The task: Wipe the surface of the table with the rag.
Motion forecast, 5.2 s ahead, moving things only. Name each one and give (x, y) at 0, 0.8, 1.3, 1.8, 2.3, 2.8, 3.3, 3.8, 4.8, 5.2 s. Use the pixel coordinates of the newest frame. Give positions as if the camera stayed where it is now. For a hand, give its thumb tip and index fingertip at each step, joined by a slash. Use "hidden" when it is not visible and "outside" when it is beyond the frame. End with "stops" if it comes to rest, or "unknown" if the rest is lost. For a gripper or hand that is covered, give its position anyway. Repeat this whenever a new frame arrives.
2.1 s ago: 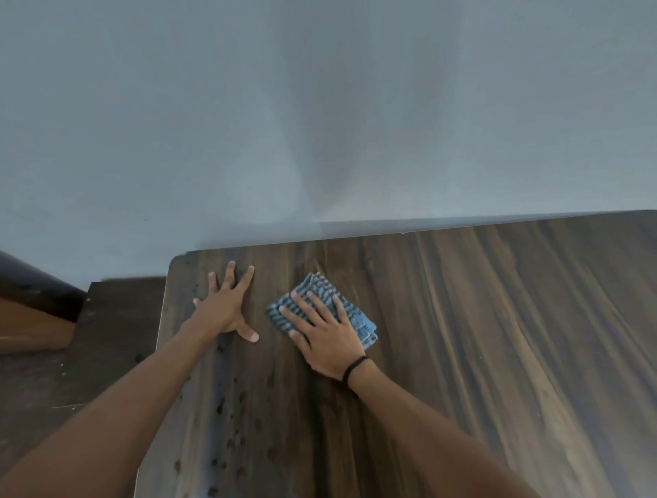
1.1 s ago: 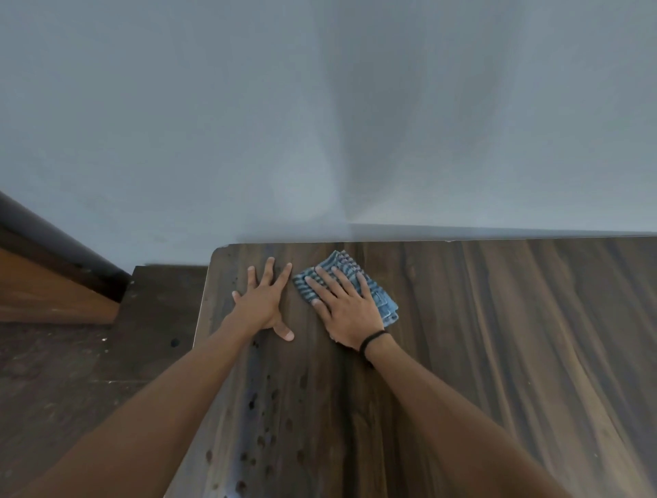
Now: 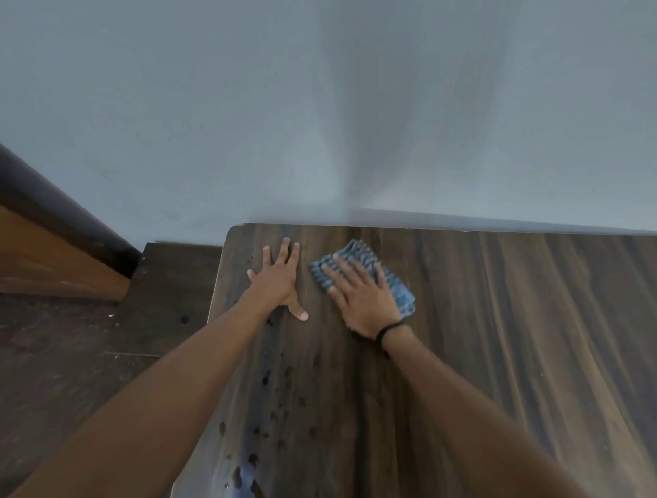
blue striped rag: (362, 281) (360, 256) (369, 281) (371, 336) (366, 410) (365, 468) (368, 487) (365, 492) outside outside
left hand: (303, 321)/(293, 245) (284, 331)/(276, 251) (284, 332)/(275, 253) (269, 388)/(273, 297) (269, 387)/(273, 296) outside/(275, 398) outside/(274, 413) outside/(263, 460) outside/(262, 464) outside
right hand: (335, 286)/(330, 261) (329, 251)/(330, 229) (338, 277)/(341, 253) (341, 343)/(337, 314) (332, 424)/(325, 388) (329, 490)/(319, 447) (329, 497)/(325, 449) outside/(322, 451) outside outside

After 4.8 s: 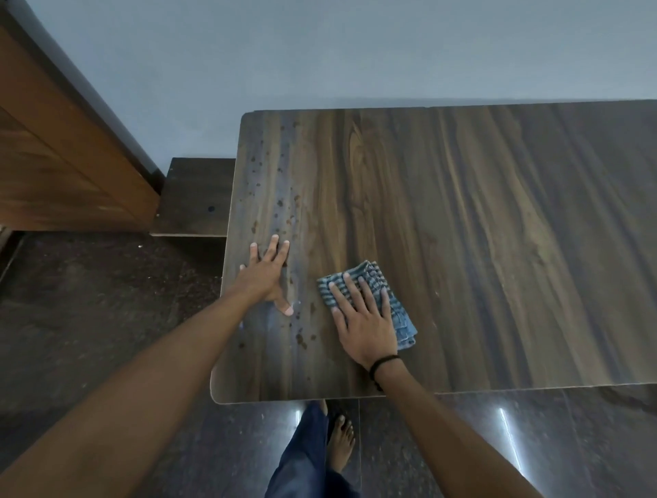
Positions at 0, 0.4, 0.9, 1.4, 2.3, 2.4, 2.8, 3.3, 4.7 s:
blue striped rag: (366, 306) (365, 330) (351, 310) (339, 306) (318, 297) (324, 260) (319, 239) (321, 178) (319, 125)
left hand: (291, 318)/(284, 243) (279, 343)/(270, 265) (280, 342)/(270, 263) (266, 299)/(256, 226) (268, 261)/(256, 195) (266, 249)/(257, 186) (268, 241)/(260, 179) (265, 196)/(263, 140) (266, 197)/(266, 141)
right hand: (337, 308)/(336, 283) (337, 346)/(327, 320) (321, 317)/(317, 291) (312, 320)/(305, 297) (293, 316)/(284, 295) (297, 275)/(292, 256) (293, 249)/(291, 229) (295, 180)/(297, 164) (297, 128)/(295, 116)

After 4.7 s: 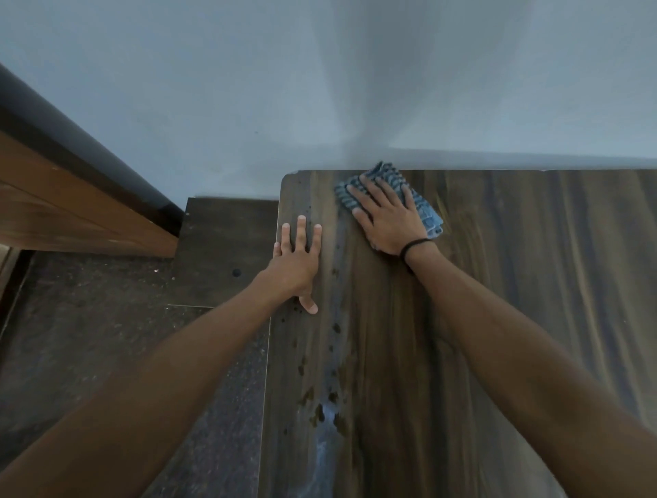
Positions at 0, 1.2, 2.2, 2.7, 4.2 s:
blue striped rag: (388, 203) (370, 213) (394, 211) (342, 193) (330, 213)
left hand: (314, 312)/(313, 224) (312, 311)/(314, 225) (312, 309)/(314, 223) (304, 335)/(289, 256) (354, 232)/(344, 193)
right hand: (358, 210)/(354, 186) (341, 219)/(337, 194) (362, 202)/(367, 177) (312, 188)/(313, 165) (400, 248)/(418, 208)

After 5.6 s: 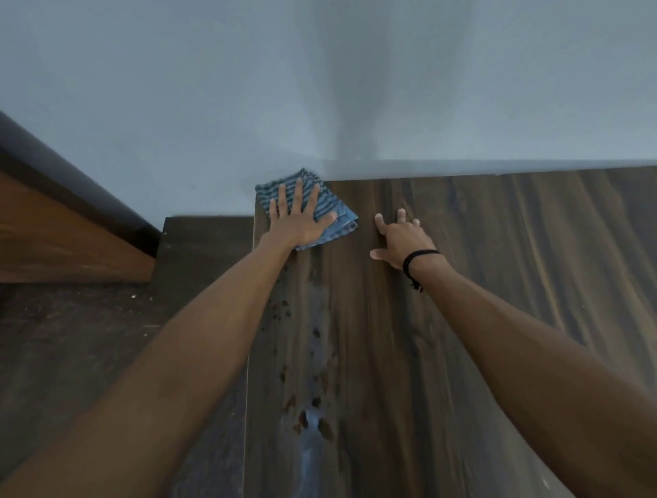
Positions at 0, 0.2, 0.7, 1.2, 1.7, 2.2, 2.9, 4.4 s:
blue striped rag: (305, 209) (302, 267) (294, 223) (293, 215) (304, 253) (297, 245) (287, 217) (313, 289)
left hand: (335, 216)/(317, 189) (331, 278)/(312, 244) (324, 228)/(300, 201) (323, 220)/(301, 194) (337, 260)/(310, 232) (331, 249)/(304, 219) (320, 218)/(291, 195) (339, 309)/(327, 264)

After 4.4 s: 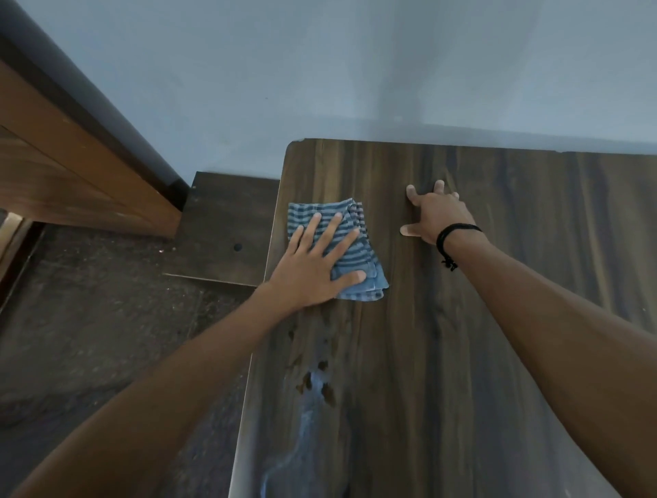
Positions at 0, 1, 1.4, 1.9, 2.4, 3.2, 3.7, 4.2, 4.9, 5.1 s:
blue striped rag: (335, 251) (349, 226) (353, 162) (400, 160) (340, 181) (320, 201) (337, 262) (330, 273) (347, 334) (335, 295)
left hand: (360, 274)/(353, 227) (375, 246)/(367, 203) (379, 172)/(368, 139) (417, 166)/(425, 141) (356, 190)/(358, 160) (349, 213)/(335, 181) (369, 280)/(351, 240) (363, 287)/(339, 249) (379, 356)/(362, 308) (367, 313)/(351, 266)
right hand: (404, 228)/(412, 183) (406, 228)/(413, 188) (405, 227)/(411, 187) (403, 228)/(410, 189) (402, 229)/(410, 189) (402, 229)/(413, 189) (401, 236)/(411, 200) (401, 243)/(411, 203) (400, 280)/(405, 221) (400, 278)/(405, 219)

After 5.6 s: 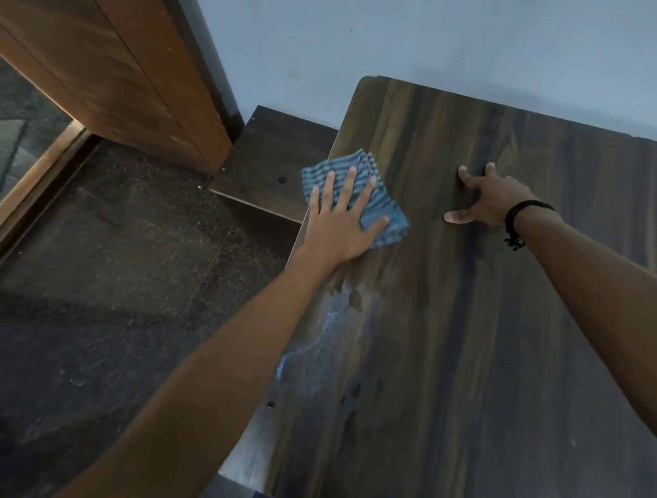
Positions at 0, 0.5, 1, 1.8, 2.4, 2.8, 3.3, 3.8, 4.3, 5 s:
blue striped rag: (353, 200) (366, 171) (351, 201) (354, 209) (360, 291) (340, 242) (332, 278) (328, 259) (327, 269) (368, 347)
left hand: (385, 219)/(371, 181) (401, 185)/(381, 152) (387, 215)/(366, 178) (394, 227)/(371, 191) (394, 312)/(377, 263) (378, 255)/(354, 217) (368, 297)/(346, 253) (361, 275)/(340, 235) (364, 287)/(342, 244) (412, 376)/(391, 321)
right hand: (443, 219)/(461, 167) (443, 218)/(462, 172) (440, 227)/(464, 172) (438, 227)/(465, 175) (431, 252)/(458, 194) (432, 253)/(459, 195) (426, 286)/(449, 223) (427, 293)/(447, 233) (426, 294)/(447, 233) (429, 319)/(441, 261)

